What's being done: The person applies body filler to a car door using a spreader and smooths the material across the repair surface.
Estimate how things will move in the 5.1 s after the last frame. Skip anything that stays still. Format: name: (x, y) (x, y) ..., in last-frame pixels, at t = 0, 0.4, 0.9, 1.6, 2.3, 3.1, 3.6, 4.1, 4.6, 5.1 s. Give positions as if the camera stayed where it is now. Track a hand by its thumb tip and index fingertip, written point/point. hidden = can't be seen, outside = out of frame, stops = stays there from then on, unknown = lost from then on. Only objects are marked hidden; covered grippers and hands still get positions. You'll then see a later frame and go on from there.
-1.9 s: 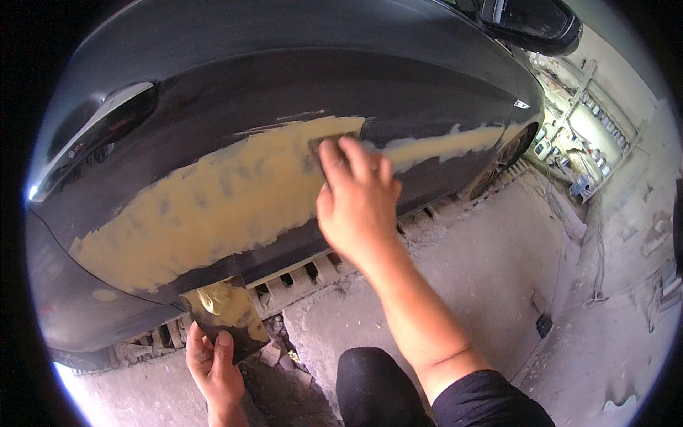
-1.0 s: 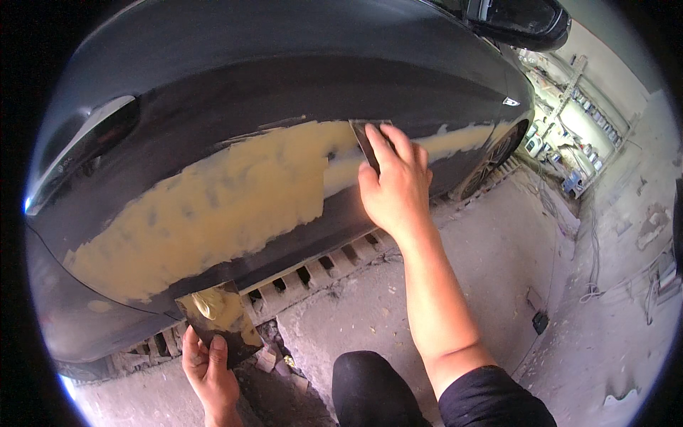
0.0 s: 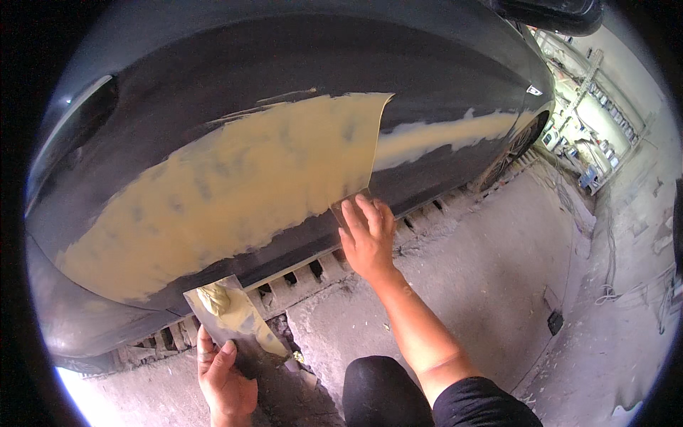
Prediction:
small dark metal filler spreader: (353, 210) (298, 347) (377, 109) (355, 222) (291, 261) (304, 220) (340, 177) (412, 129) (384, 175) (367, 223)
wide metal plate with yellow filler: (235, 322) (250, 329) (237, 329) (228, 331) (231, 332) (210, 328) (212, 329) (213, 326) (219, 330) (233, 334)
left hand: (230, 346)/(216, 310) (247, 345)/(234, 311) (231, 346)/(216, 310) (221, 348)/(206, 312) (222, 346)/(207, 311) (206, 348)/(189, 312) (207, 346)/(191, 310) (209, 346)/(194, 308) (214, 348)/(198, 313) (229, 353)/(212, 315)
right hand: (345, 231)/(345, 204) (313, 372)/(296, 348) (363, 143)/(372, 99) (344, 244)/(354, 213) (286, 289)/(287, 251) (285, 234)/(314, 202) (316, 198)/(349, 165) (397, 153)/(418, 116) (376, 201)/(374, 163) (361, 258)/(363, 222)

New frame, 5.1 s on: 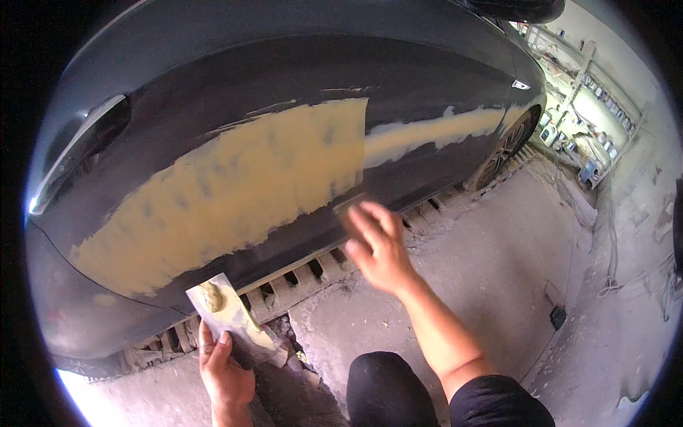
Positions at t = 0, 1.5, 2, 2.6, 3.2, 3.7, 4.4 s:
small dark metal filler spreader: (355, 217) (382, 127) (391, 134) (378, 168) (390, 155) (362, 177) (347, 139)
wide metal plate with yellow filler: (232, 319) (215, 313) (218, 313) (216, 312) (221, 315) (213, 315) (220, 316)
left hand: (227, 336)/(213, 303) (214, 330)/(194, 302) (219, 331)/(199, 302) (213, 329)/(193, 302) (220, 333)/(200, 304) (213, 332)/(194, 303) (220, 333)/(200, 303)
right hand: (351, 250)/(351, 216) (376, 151)/(377, 119) (388, 154)/(386, 125) (366, 191)/(367, 160) (381, 180)/(384, 148) (352, 201)/(352, 169) (343, 167)/(341, 132)

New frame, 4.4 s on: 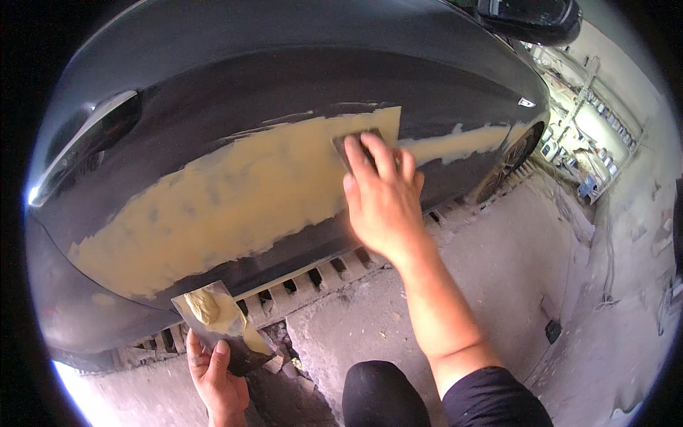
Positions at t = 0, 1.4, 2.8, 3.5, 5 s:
small dark metal filler spreader: (360, 153) (362, 136) (394, 196) (339, 334) (463, 257)
wide metal plate with yellow filler: (222, 327) (228, 329) (235, 326) (288, 324) (452, 236)
left hand: (222, 344)/(201, 312) (227, 342)/(210, 309) (235, 342)/(217, 310) (286, 338)/(265, 306) (439, 258)/(441, 231)
right hand: (353, 181)/(354, 145) (357, 160)/(370, 127) (381, 211)/(397, 187) (350, 348)/(331, 321) (464, 252)/(462, 240)

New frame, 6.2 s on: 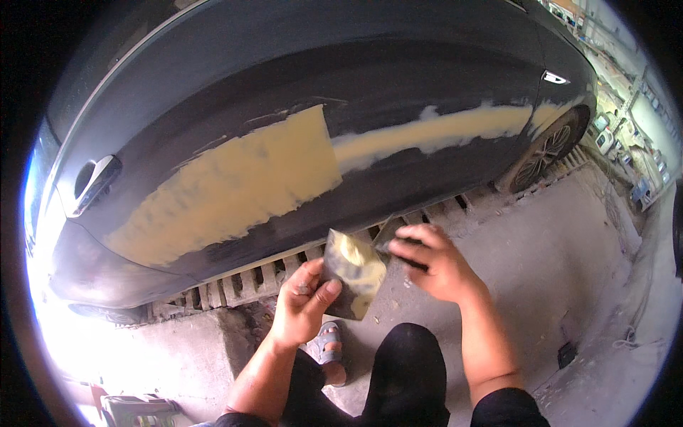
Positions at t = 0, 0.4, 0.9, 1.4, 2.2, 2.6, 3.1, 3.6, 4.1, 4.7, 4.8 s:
small dark metal filler spreader: (397, 243) (372, 245) (399, 161) (356, 137) (355, 131) (357, 163) (361, 196) (329, 262) (360, 115) (348, 210) (365, 205)
wide metal plate with yellow filler: (351, 274) (337, 265) (295, 251) (282, 248) (278, 250) (272, 250) (268, 253) (287, 254) (273, 251) (265, 251) (266, 252)
left hand: (336, 285)/(338, 260) (330, 275)/(326, 247) (290, 267)/(281, 245) (276, 260)/(269, 239) (270, 261)/(263, 240) (264, 260)/(258, 241) (260, 266)/(253, 246) (277, 264)/(272, 242) (265, 261)/(260, 240) (257, 263)/(251, 242) (256, 262)/(250, 242)
right hand: (414, 270)/(395, 250) (379, 277)/(363, 255) (392, 190)/(392, 150) (355, 168)/(348, 126) (349, 162)/(345, 119) (350, 190)/(344, 153) (354, 214)/(349, 189) (336, 286)/(326, 255) (354, 151)/(350, 104) (344, 227)/(343, 198) (354, 222)/(363, 192)

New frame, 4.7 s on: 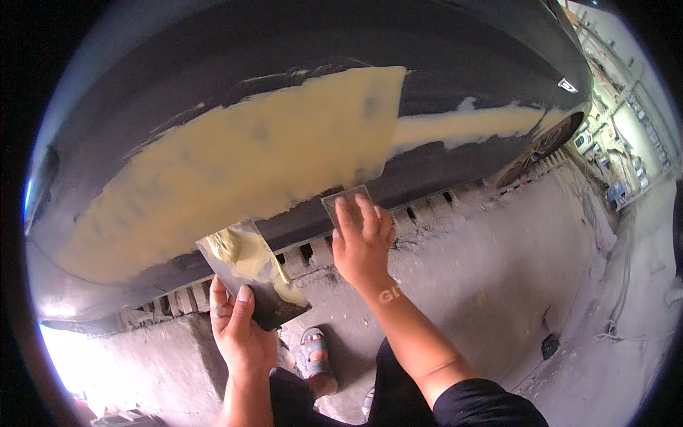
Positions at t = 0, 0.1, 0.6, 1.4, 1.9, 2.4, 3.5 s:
small dark metal filler spreader: (349, 211) (373, 207) (312, 219) (350, 257) (369, 230) (423, 106) (412, 143)
wide metal plate with yellow filler: (253, 272) (254, 273) (242, 275) (260, 266) (254, 256) (262, 264) (260, 264)
left hand: (245, 291)/(233, 260) (244, 289)/(232, 260) (233, 293)/(219, 262) (255, 284)/(241, 253) (258, 283)/(236, 258) stops
right hand: (342, 231)/(345, 198) (357, 226)/(372, 191) (294, 235)/(324, 202) (342, 281)/(345, 240) (368, 262)/(370, 230) (408, 139)/(420, 97) (395, 174)/(402, 132)

